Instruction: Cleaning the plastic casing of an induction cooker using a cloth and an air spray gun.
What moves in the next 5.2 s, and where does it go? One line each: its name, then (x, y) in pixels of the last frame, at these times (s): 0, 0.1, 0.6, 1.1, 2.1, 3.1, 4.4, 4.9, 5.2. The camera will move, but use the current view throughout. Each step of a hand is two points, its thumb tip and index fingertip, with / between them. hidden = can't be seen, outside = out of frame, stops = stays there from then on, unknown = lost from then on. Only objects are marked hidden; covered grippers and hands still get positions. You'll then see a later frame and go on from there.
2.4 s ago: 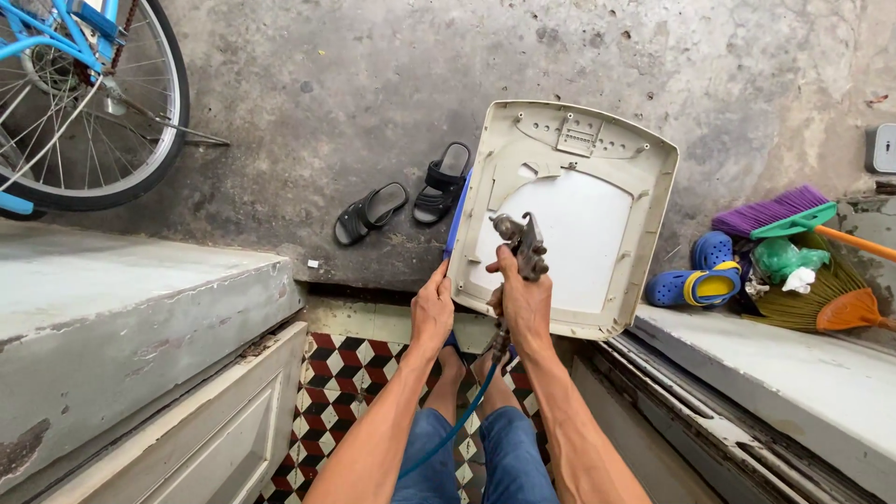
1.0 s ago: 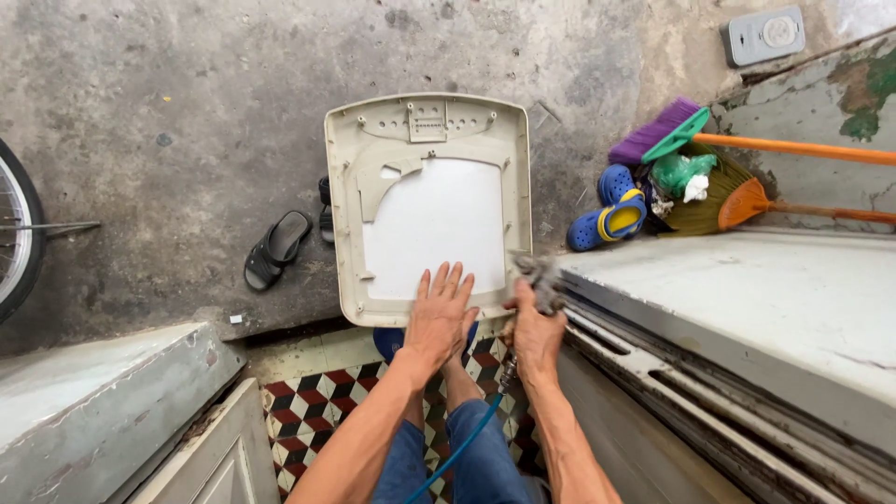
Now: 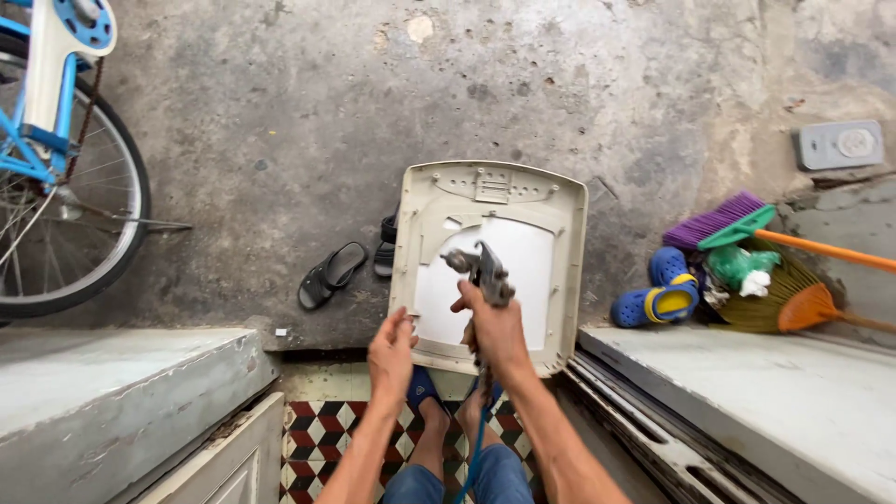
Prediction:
metal air spray gun with blue hose: (487, 277) (478, 326) (571, 420) (465, 315) (452, 287) hidden hidden hidden hidden
left hand: (408, 322)/(404, 308) (395, 317)/(397, 303) (491, 386)/(489, 386) (447, 366)/(426, 344) (424, 342)/(415, 298) outside outside outside outside
right hand: (464, 284)/(457, 311) (457, 336)/(452, 351) (553, 412)/(523, 415) (483, 370)/(495, 352) outside outside outside outside outside

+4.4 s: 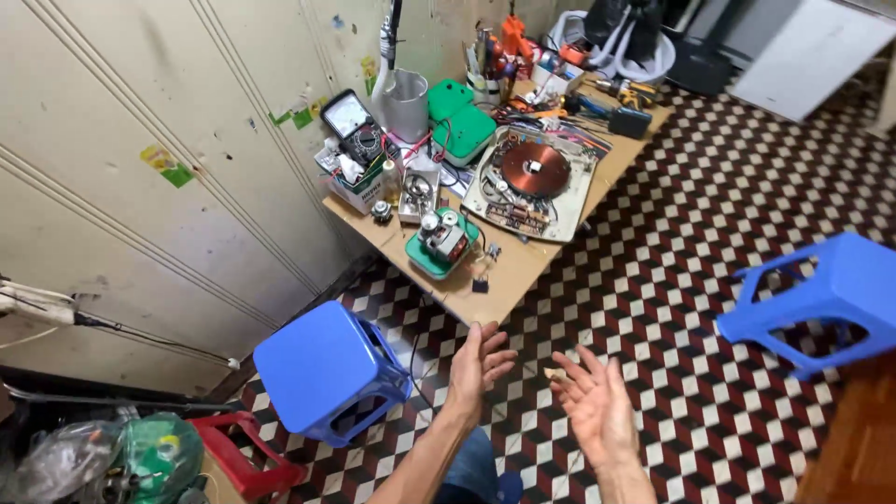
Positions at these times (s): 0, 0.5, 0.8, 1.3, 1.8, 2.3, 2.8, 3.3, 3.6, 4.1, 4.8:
small crumpled white cloth: hidden hidden (554, 115) (554, 115) (554, 112) (557, 148) (563, 197) (570, 199) (570, 203) (554, 185) (500, 404)
left hand: (473, 328)/(494, 328) (491, 243)/(507, 250) (503, 184)/(516, 196) (507, 139)/(513, 154) (536, 128)/(540, 140) (548, 160)/(548, 165) (566, 205)/(561, 212) (569, 210)/(557, 212) (573, 212)/(556, 211) (557, 202)/(536, 201) (492, 423)/(476, 419)
right hand: (615, 359)/(577, 347) (609, 239)/(576, 243) (603, 176)/(575, 187) (563, 121)/(561, 114) (561, 117)/(558, 117) (566, 146)/(557, 155) (570, 194)/(563, 203) (574, 196)/(568, 203) (576, 203)/(570, 206) (557, 178)/(548, 184) (491, 375)/(494, 384)

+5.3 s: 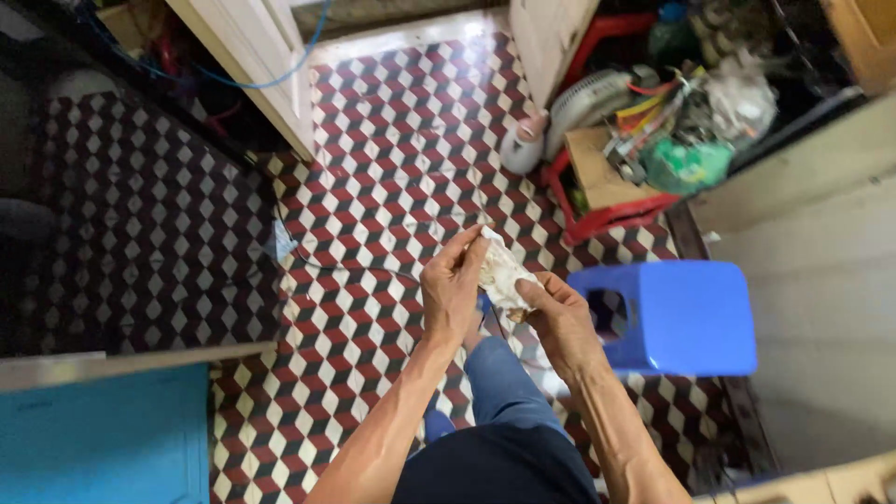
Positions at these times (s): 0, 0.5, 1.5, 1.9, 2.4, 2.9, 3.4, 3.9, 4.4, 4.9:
small crumpled white cloth: (501, 273) (459, 44) outside outside outside outside outside outside outside outside
left hand: (481, 244)/(482, 227) outside outside outside outside outside outside outside outside outside
right hand: (523, 286)/(516, 282) (477, 30)/(473, 33) outside outside outside outside outside outside outside outside

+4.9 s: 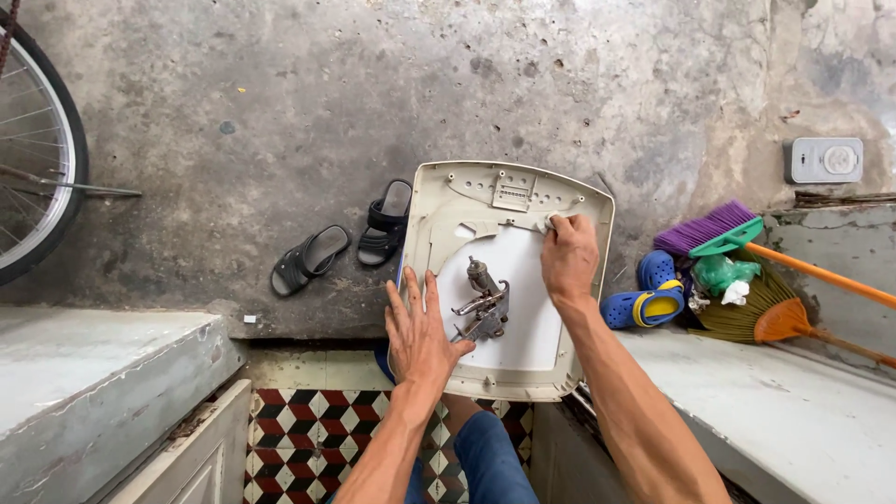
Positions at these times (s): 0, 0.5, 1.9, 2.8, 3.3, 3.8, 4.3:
small crumpled white cloth: (550, 223) (472, 204) (448, 192) (515, 238) (474, 192) (481, 191) hidden
left hand: (474, 350)/(425, 272) (474, 345)/(431, 269) (467, 328)/(391, 253) stops
right hand: (552, 229)/(554, 220) (486, 204)/(480, 199) (459, 202)/(454, 198) (514, 249)/(518, 233) (481, 198)/(482, 190) (480, 195)/(482, 190) (486, 199)/(485, 193)

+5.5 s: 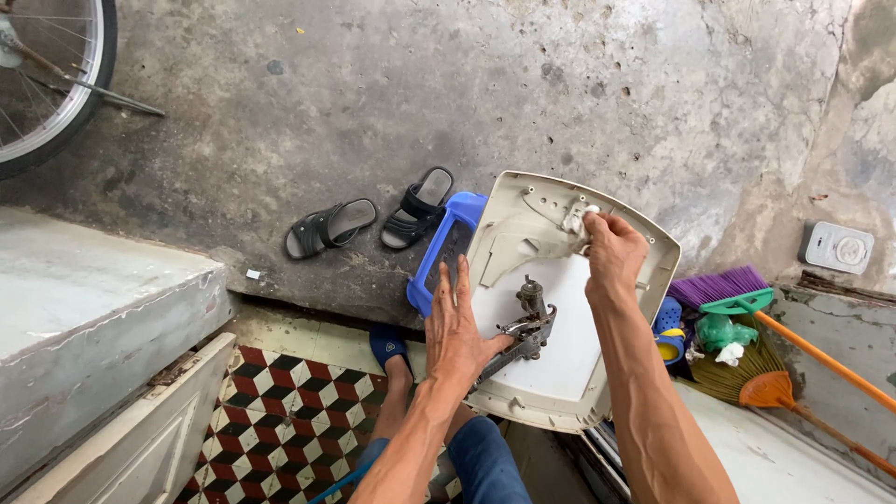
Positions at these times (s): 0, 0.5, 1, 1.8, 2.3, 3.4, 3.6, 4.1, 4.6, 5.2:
metal air spray gun with blue hose: (529, 328) (529, 328) (529, 328) (529, 328) (529, 328) (542, 364) (555, 386) (584, 423) (544, 361) (558, 489)
small crumpled white cloth: (582, 218) (578, 260) (566, 213) hidden hidden (533, 398) (536, 446) (495, 396) (441, 322) (474, 360)
left hand: (512, 344)/(458, 257) (509, 344)/(457, 256) (512, 342)/(457, 256) (512, 342)/(459, 256) (512, 342)/(457, 256) (525, 398)/(488, 330) (523, 397)/(520, 394) (502, 405)/(507, 403) (442, 339)/(430, 330) (471, 376)/(477, 356)
right hand: (587, 218)/(585, 215) (590, 245)/(583, 234) (566, 210)/(571, 207) (573, 212)/(571, 207) (572, 209)/(571, 213) (538, 380)/(532, 364) (549, 438)/(539, 405) (582, 435)/(559, 389) (524, 362)/(500, 383) (550, 492)/outside

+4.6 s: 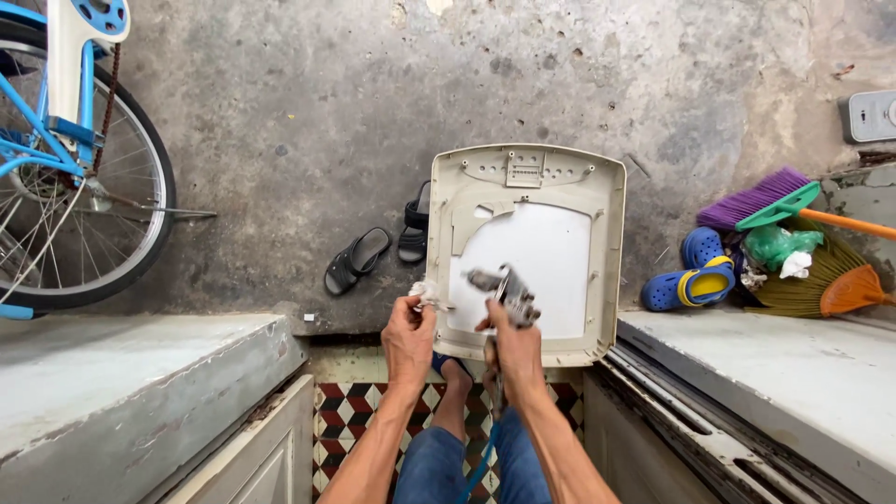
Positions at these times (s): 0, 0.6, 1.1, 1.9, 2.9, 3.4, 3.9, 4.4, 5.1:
metal air spray gun with blue hose: (514, 298) (567, 413) (563, 375) (620, 385) (615, 360) (620, 361) (620, 359) stops
small crumpled white cloth: (426, 294) (466, 320) (463, 340) (495, 321) (522, 326) (550, 326) (528, 325) (504, 244) (481, 270)
left hand: (428, 306)/(421, 303) (465, 333)/(468, 316) (455, 350)/(461, 336) (481, 343)/(497, 330) (514, 341)/(521, 338) (539, 339)/(550, 335) (523, 337)/(530, 333) (506, 254)/(509, 247) (486, 282)/(487, 274)
right hand: (492, 302)/(481, 327) (558, 416)/(544, 439) (536, 381)/(522, 394) (605, 384)/(596, 370) (585, 355)/(579, 358) (586, 357)/(582, 363) (584, 357)/(583, 359) (582, 354)/(583, 354) (580, 354)/(581, 352)

